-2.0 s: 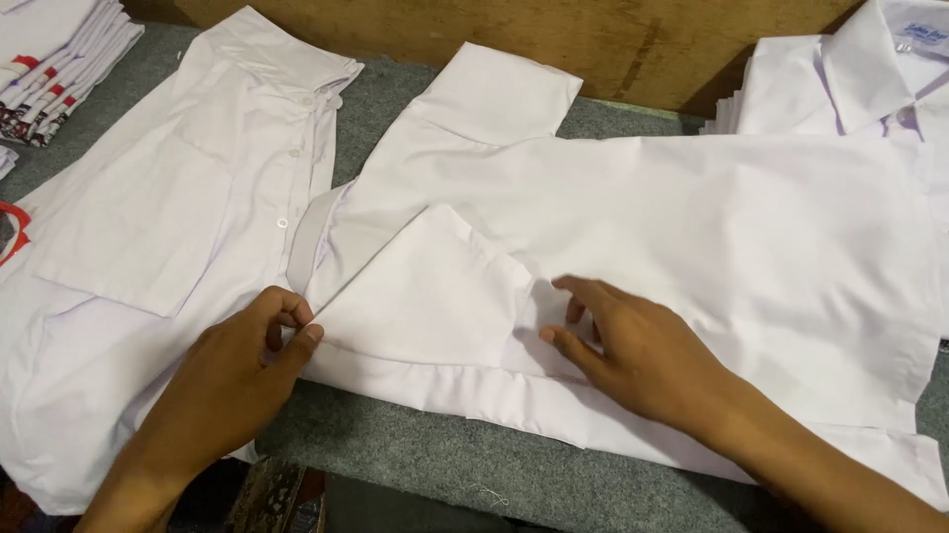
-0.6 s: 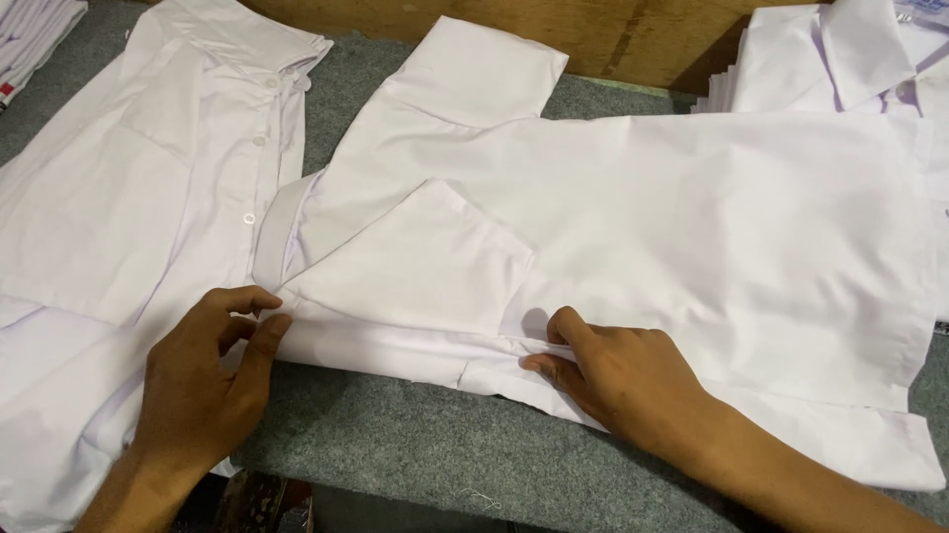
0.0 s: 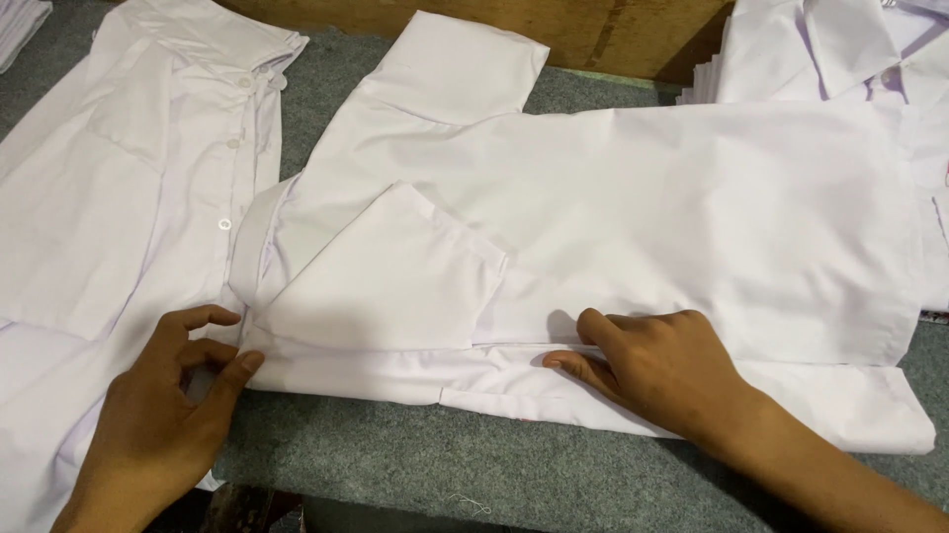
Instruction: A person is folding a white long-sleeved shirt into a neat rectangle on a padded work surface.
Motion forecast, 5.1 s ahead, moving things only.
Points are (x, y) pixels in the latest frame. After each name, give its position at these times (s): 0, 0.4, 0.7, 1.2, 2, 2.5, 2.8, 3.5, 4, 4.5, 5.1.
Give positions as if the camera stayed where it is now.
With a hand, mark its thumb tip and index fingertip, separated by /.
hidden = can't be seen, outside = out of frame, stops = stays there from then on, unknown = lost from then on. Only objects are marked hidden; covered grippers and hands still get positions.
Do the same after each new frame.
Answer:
white collared shirt: (571, 255) (572, 255) (579, 257) (590, 262) (581, 258) (597, 265) (589, 262) (590, 256) (572, 254) (585, 268) (586, 303)
left hand: (253, 359)/(235, 325) (251, 348)/(236, 321) (273, 336)/(245, 294) (336, 260)/(316, 241) (462, 487)/(475, 389) outside/(487, 414) (375, 473)/(323, 373) (504, 519)/(501, 398) (254, 370)/(231, 314) (249, 357)/(240, 366) (283, 341)/(261, 310)
right hand: (552, 363)/(604, 347) (707, 357)/(752, 362) (751, 368)/(794, 379) (762, 368)/(790, 360) (818, 356)/(849, 366) (636, 492)/(646, 391) (776, 466)/(798, 390) (715, 493)/(738, 400) (891, 425)/(891, 382) (873, 407)/(878, 416) (822, 418)/(845, 392)

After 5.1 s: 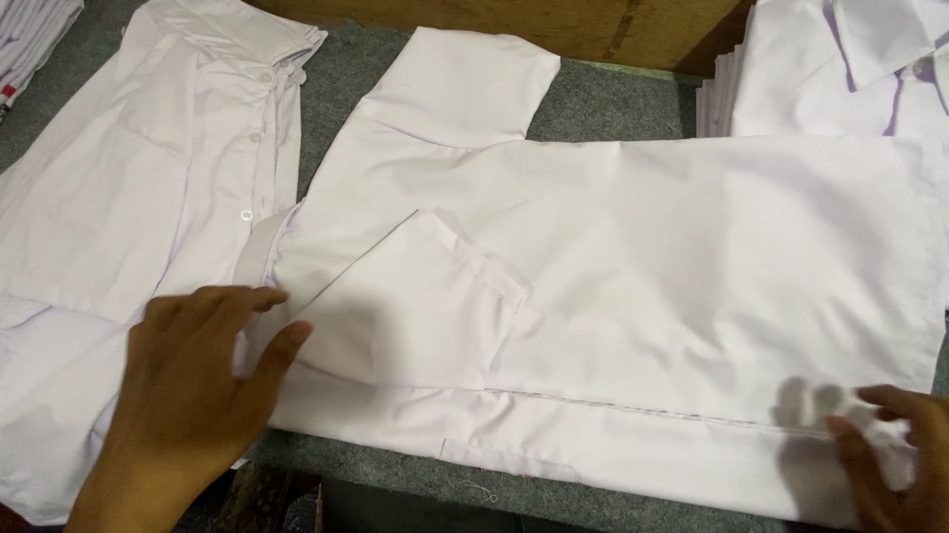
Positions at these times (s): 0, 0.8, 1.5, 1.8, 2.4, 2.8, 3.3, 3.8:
left hand: (300, 334)/(280, 304) (386, 219)/(379, 226) (413, 207)/(414, 216) (411, 199)/(420, 215) (407, 203)/(410, 222) (408, 209)/(405, 224) (435, 347)/(436, 280) (418, 361)/(416, 282)
right hand: (839, 424)/(863, 399) (507, 295)/(519, 277) (519, 285)/(517, 273) (522, 286)/(524, 292) (534, 284)/(534, 274) (530, 290)/(532, 283) (466, 462)/(461, 392) (643, 492)/(640, 383)

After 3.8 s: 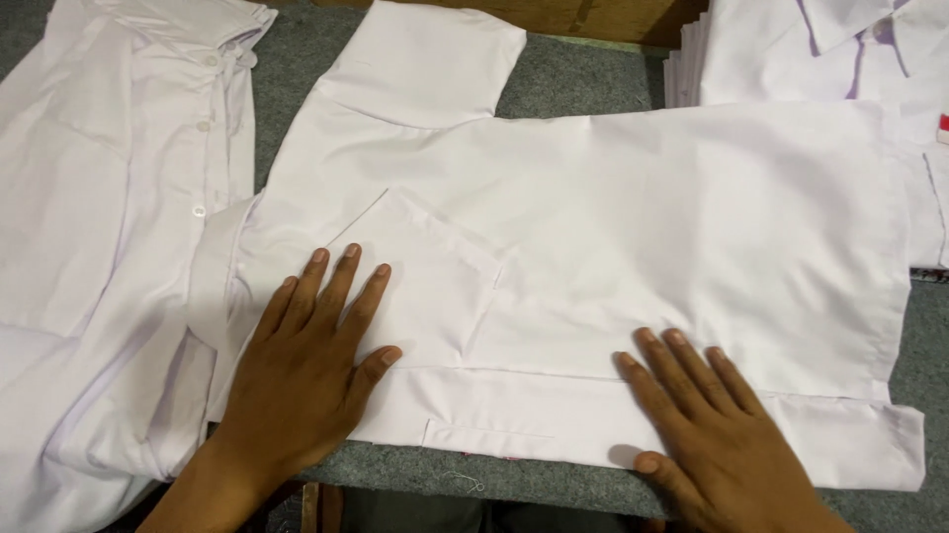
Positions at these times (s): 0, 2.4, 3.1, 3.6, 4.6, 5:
white collared shirt: (564, 272) (549, 295) (559, 284) (572, 293) (569, 290) (571, 324)
right hand: (629, 466)/(620, 358) (890, 435)/(912, 403) (747, 466)/(767, 386) (900, 187)/(908, 144) (882, 183)/(891, 162) (900, 253)/(898, 229)

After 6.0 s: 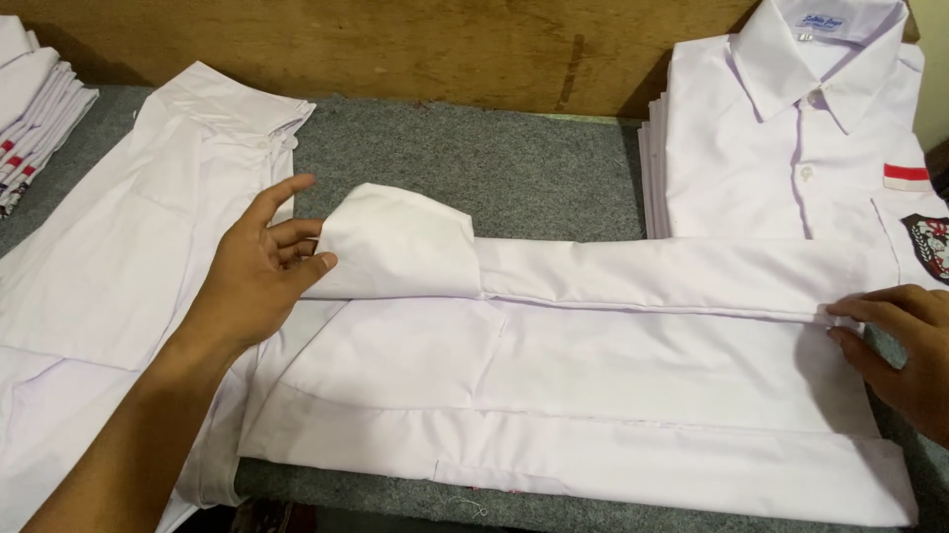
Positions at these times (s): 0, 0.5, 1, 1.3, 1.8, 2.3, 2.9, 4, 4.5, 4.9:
left hand: (333, 263)/(309, 180) (288, 323)/(357, 327) (328, 230)/(332, 243) (328, 210)/(325, 230) (313, 193)/(333, 210) (318, 214)/(339, 207) (331, 205)/(334, 205) (450, 279)/(434, 214) (467, 321)/(449, 235) (361, 217)/(352, 178)
right hand: (836, 327)/(831, 303) (830, 336)/(824, 310) (839, 245)/(845, 242) (858, 247)/(879, 250) (878, 247)/(879, 257) (865, 268)/(885, 256) (876, 261)/(891, 256) (699, 283)/(708, 218) (695, 301)/(701, 230) (723, 286)/(720, 230)

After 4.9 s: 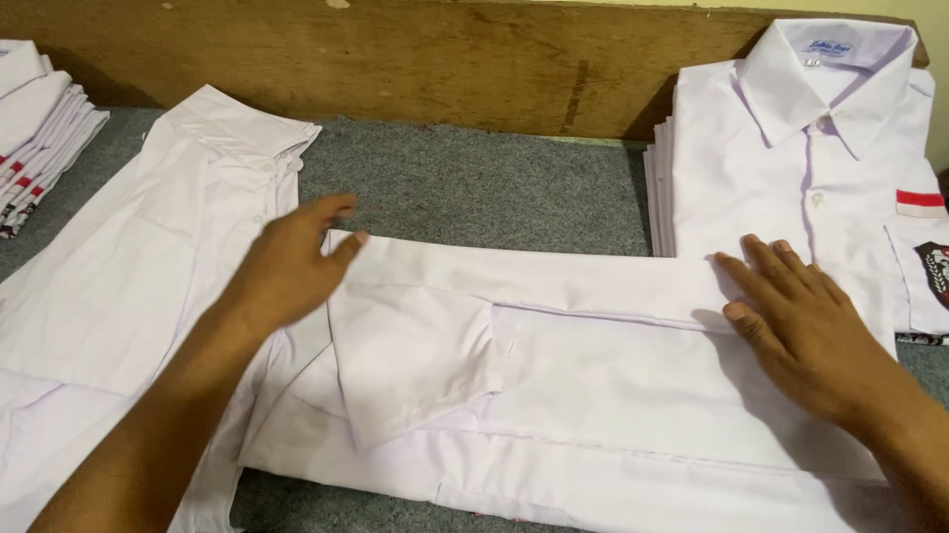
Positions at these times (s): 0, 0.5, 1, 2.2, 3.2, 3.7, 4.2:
white collared shirt: (581, 382) (581, 373) (581, 323) (587, 318) (585, 337) (542, 354) (549, 372)
left hand: (361, 241)/(353, 201) (336, 223)/(325, 235) (394, 128)/(402, 128) outside unknown
right hand: (731, 314)/(727, 256) (841, 289)/(855, 267) (856, 326)/(878, 328) (865, 338)/(886, 307) (897, 453)/(865, 425) outside/(822, 510) (882, 451)/(838, 428)

